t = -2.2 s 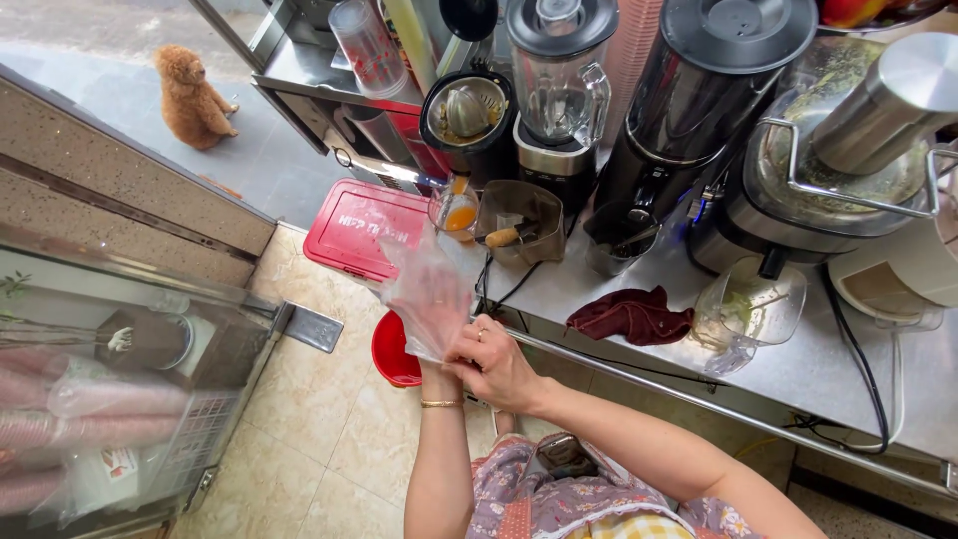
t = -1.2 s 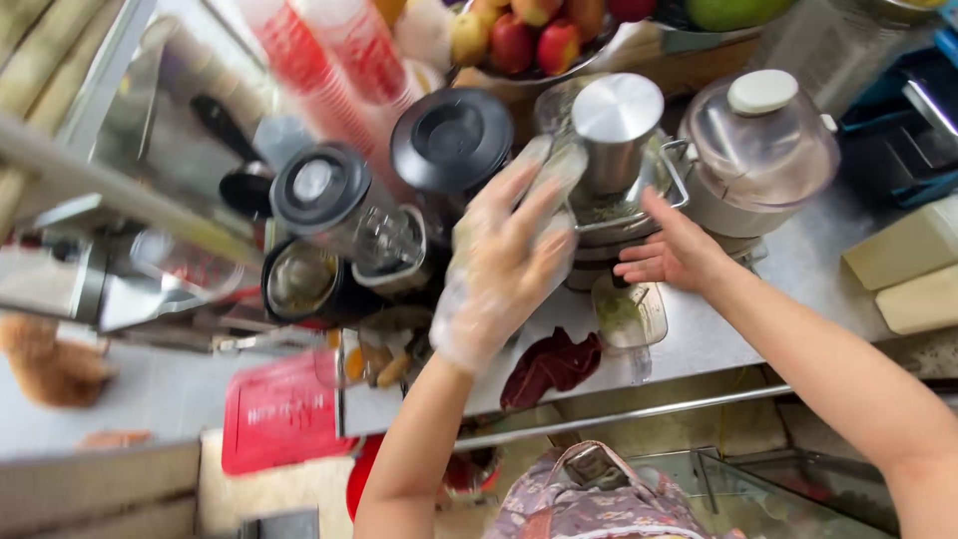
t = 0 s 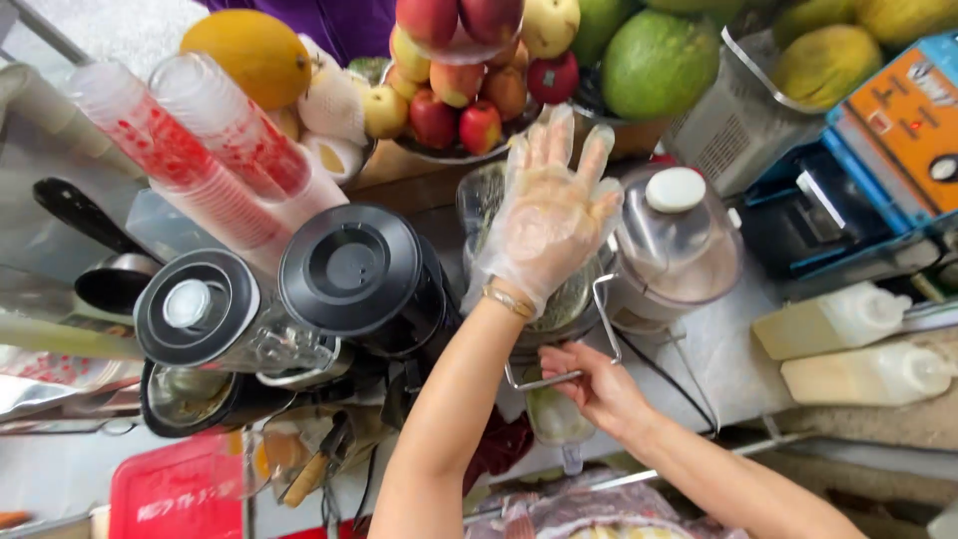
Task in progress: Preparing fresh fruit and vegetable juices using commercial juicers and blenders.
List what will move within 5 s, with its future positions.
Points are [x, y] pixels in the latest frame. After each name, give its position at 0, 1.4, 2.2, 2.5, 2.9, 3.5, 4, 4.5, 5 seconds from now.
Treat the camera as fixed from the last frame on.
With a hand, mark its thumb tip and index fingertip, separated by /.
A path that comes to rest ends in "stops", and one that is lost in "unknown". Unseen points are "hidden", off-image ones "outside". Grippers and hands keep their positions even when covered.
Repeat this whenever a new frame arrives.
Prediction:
clear juicer lid with steel feed chute: [557, 296] [504, 149] [516, 134] [503, 145] [500, 148] [503, 177] [530, 241] [537, 262] [528, 263]
black juicer pusher with steel cap: hidden [479, 59] [495, 39] [476, 46] [476, 41] [470, 65] [498, 139] [541, 212] [523, 216]
metal juicer locking bar: [566, 376] [581, 403] [581, 403] [581, 403] [581, 403] [581, 403] [581, 403] [581, 403] [575, 397]
left hand: [606, 187]/[590, 127] [440, 261]/[454, 226] [543, 223]/[540, 221] [540, 210]/[537, 194] [527, 217]/[525, 198] [544, 203]/[532, 181] [480, 322]/[482, 316] [475, 396]/[460, 416] [478, 355]/[470, 359]
right hand: [568, 352]/[552, 346] [473, 82]/[499, 70] [492, 57]/[510, 74] [469, 62]/[497, 61] [468, 62]/[500, 54] [467, 89]/[496, 66] [498, 184]/[520, 107] [527, 267]/[541, 189] [617, 275]/[591, 222]

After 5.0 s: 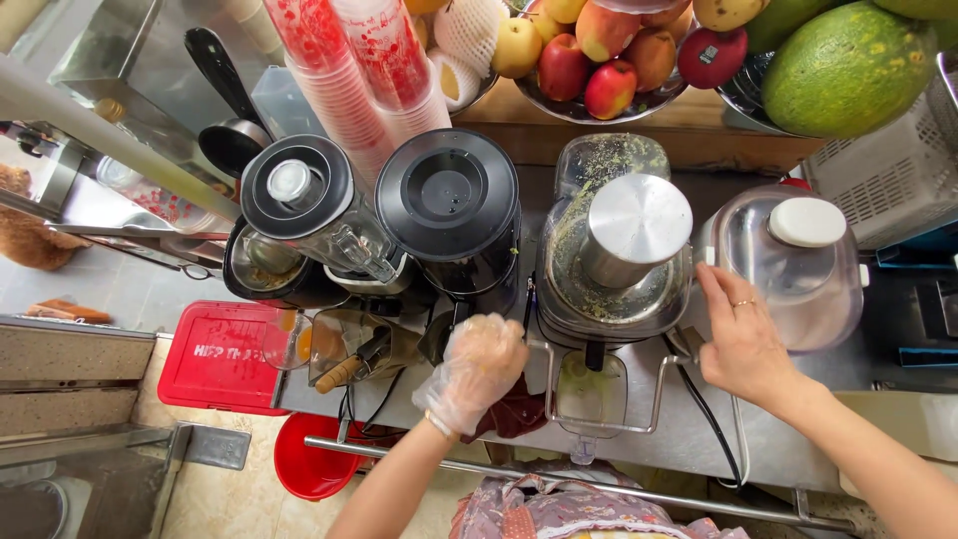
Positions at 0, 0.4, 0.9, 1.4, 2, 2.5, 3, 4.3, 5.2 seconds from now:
metal juicer locking bar: [602, 425] [609, 370] [606, 330] [543, 323] stops
left hand: [522, 339]/[513, 339] [542, 266]/[545, 260] [546, 251]/[549, 244] [426, 443]/[427, 425] [386, 515]/[377, 489] [285, 517]/[264, 487] [381, 446]/[374, 409] [350, 456]/[349, 439] unknown
right hand: [707, 323]/[708, 257] [697, 281]/[693, 236] [696, 268]/[693, 257] [584, 490]/[575, 434] [392, 462]/[393, 464] [395, 463]/[404, 449] [484, 382]/[496, 372] [687, 433]/[691, 437] [355, 421]/[367, 411]

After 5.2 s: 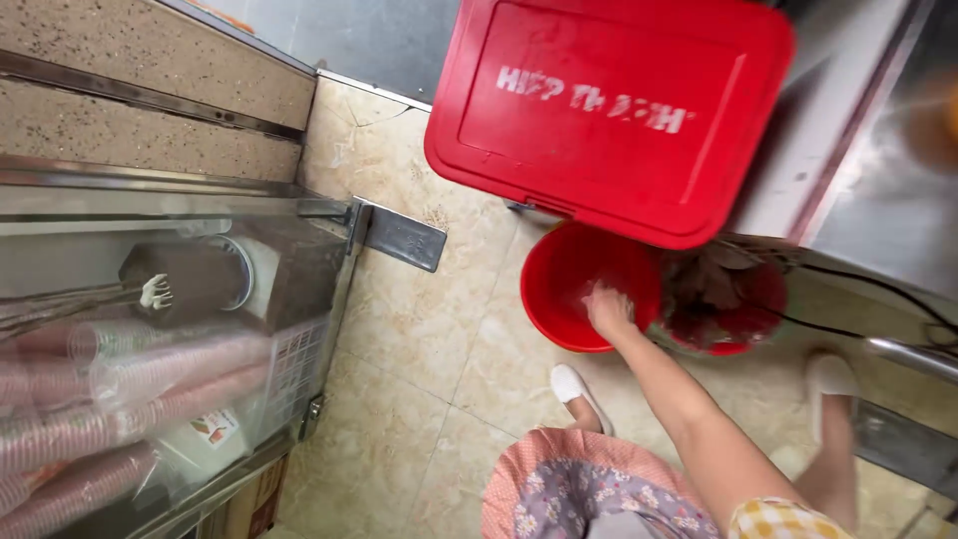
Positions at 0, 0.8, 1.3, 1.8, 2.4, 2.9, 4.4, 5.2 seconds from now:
clear plastic measuring cup: [599, 292] [554, 331] outside outside outside outside hidden hidden
right hand: [581, 299]/[596, 287] [569, 361]/[581, 361] outside outside outside outside unknown

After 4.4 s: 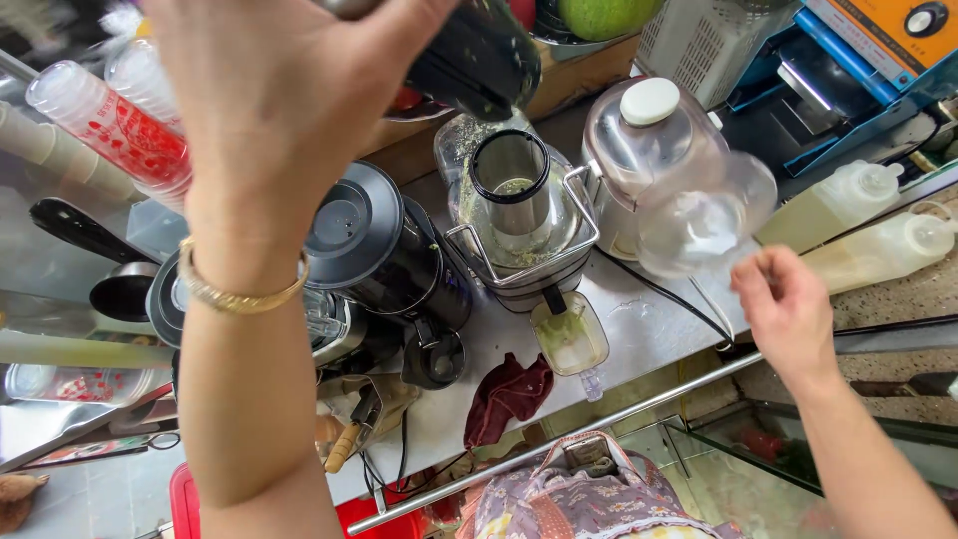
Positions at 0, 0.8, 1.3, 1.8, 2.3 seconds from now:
black juicer pusher with steel cap: [457, 48] [387, 94] [566, 364] [570, 328] [552, 340]
clear plastic measuring cup: [704, 217] [566, 67] [528, 69] [558, 76] [718, 281]
left hand: [448, 14]/outside [404, 129]/outside [586, 403]/[569, 338] [593, 372]/[585, 308] [480, 314]/[472, 307]
right hand: [740, 265]/[738, 278] [577, 144]/[606, 141] [554, 164]/[571, 150] [583, 175]/[595, 175] [719, 306]/[720, 312]

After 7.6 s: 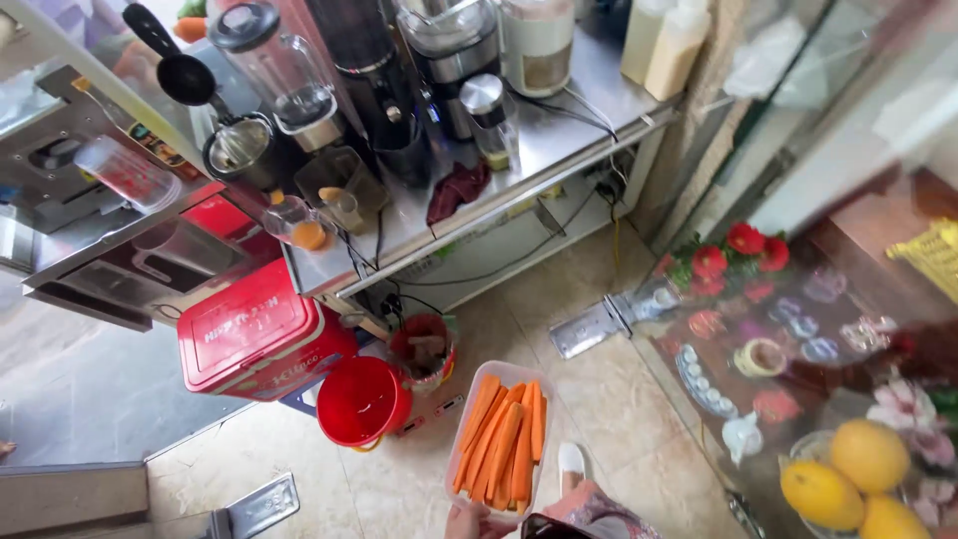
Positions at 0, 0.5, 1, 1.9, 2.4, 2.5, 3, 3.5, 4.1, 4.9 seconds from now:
black juicer pusher with steel cap: [485, 108] [485, 108] [485, 108] [485, 108] [476, 98] [469, 82] [450, 77] [477, 84] [445, 76] [450, 136]
metal juicer locking bar: hidden outside outside outside outside outside outside outside outside [444, 13]
maroon cloth: [458, 190] [455, 173] [446, 164] [529, 111] [532, 81] stops
plastic tub of peeled carrots: [498, 439] [451, 351] [410, 276] [398, 132] stops

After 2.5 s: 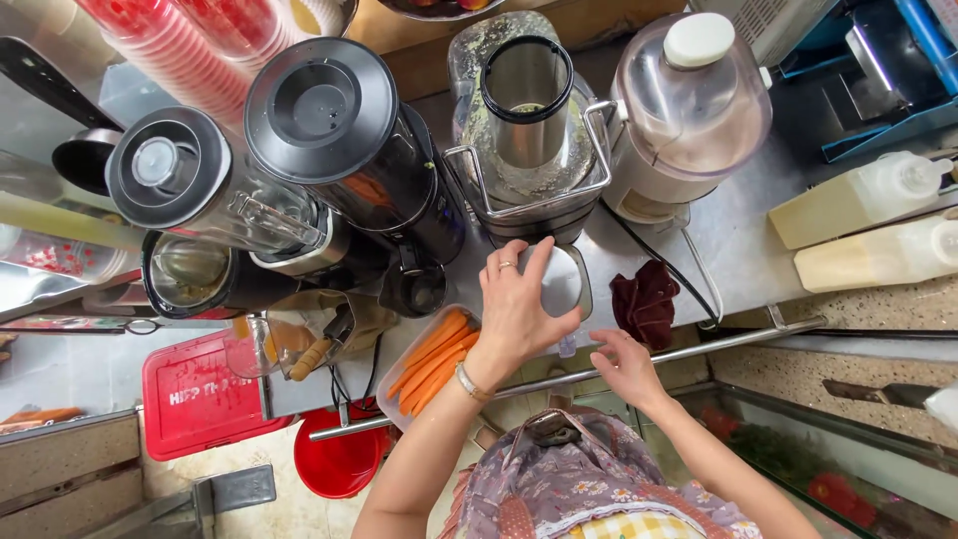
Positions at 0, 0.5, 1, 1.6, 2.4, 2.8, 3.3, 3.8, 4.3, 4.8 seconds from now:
clear juicer lid with steel feed chute: [528, 132] [528, 132] [528, 132] [528, 132] [528, 132] [536, 152] [543, 159] [539, 162] [542, 152] [546, 142]
black juicer pusher with steel cap: [554, 281] [529, 279] [563, 281] [523, 287] [505, 315] [509, 334] [510, 342] [516, 339] [450, 362] [430, 371]
metal juicer locking bar: [548, 201] [548, 201] [548, 201] [548, 201] [548, 186] [549, 231] [553, 235] [554, 238] [554, 231] [560, 221]
left hand: [575, 314]/[547, 241] [510, 293]/[465, 243] [582, 307]/[553, 247] [531, 316]/[493, 257] [430, 342]/[450, 319] [442, 358]/[455, 341] [443, 362]/[453, 344] [446, 361]/[458, 342] [388, 398]/[402, 376] [376, 410]/[386, 396]
right hand: [596, 357]/[594, 335] [600, 359]/[596, 340] [600, 353]/[594, 337] [596, 349]/[591, 333] [594, 158]/[586, 167] [593, 207]/[587, 178] [598, 211]/[593, 175] [594, 213]/[589, 175] [597, 207]/[590, 172] [606, 196]/[598, 166]

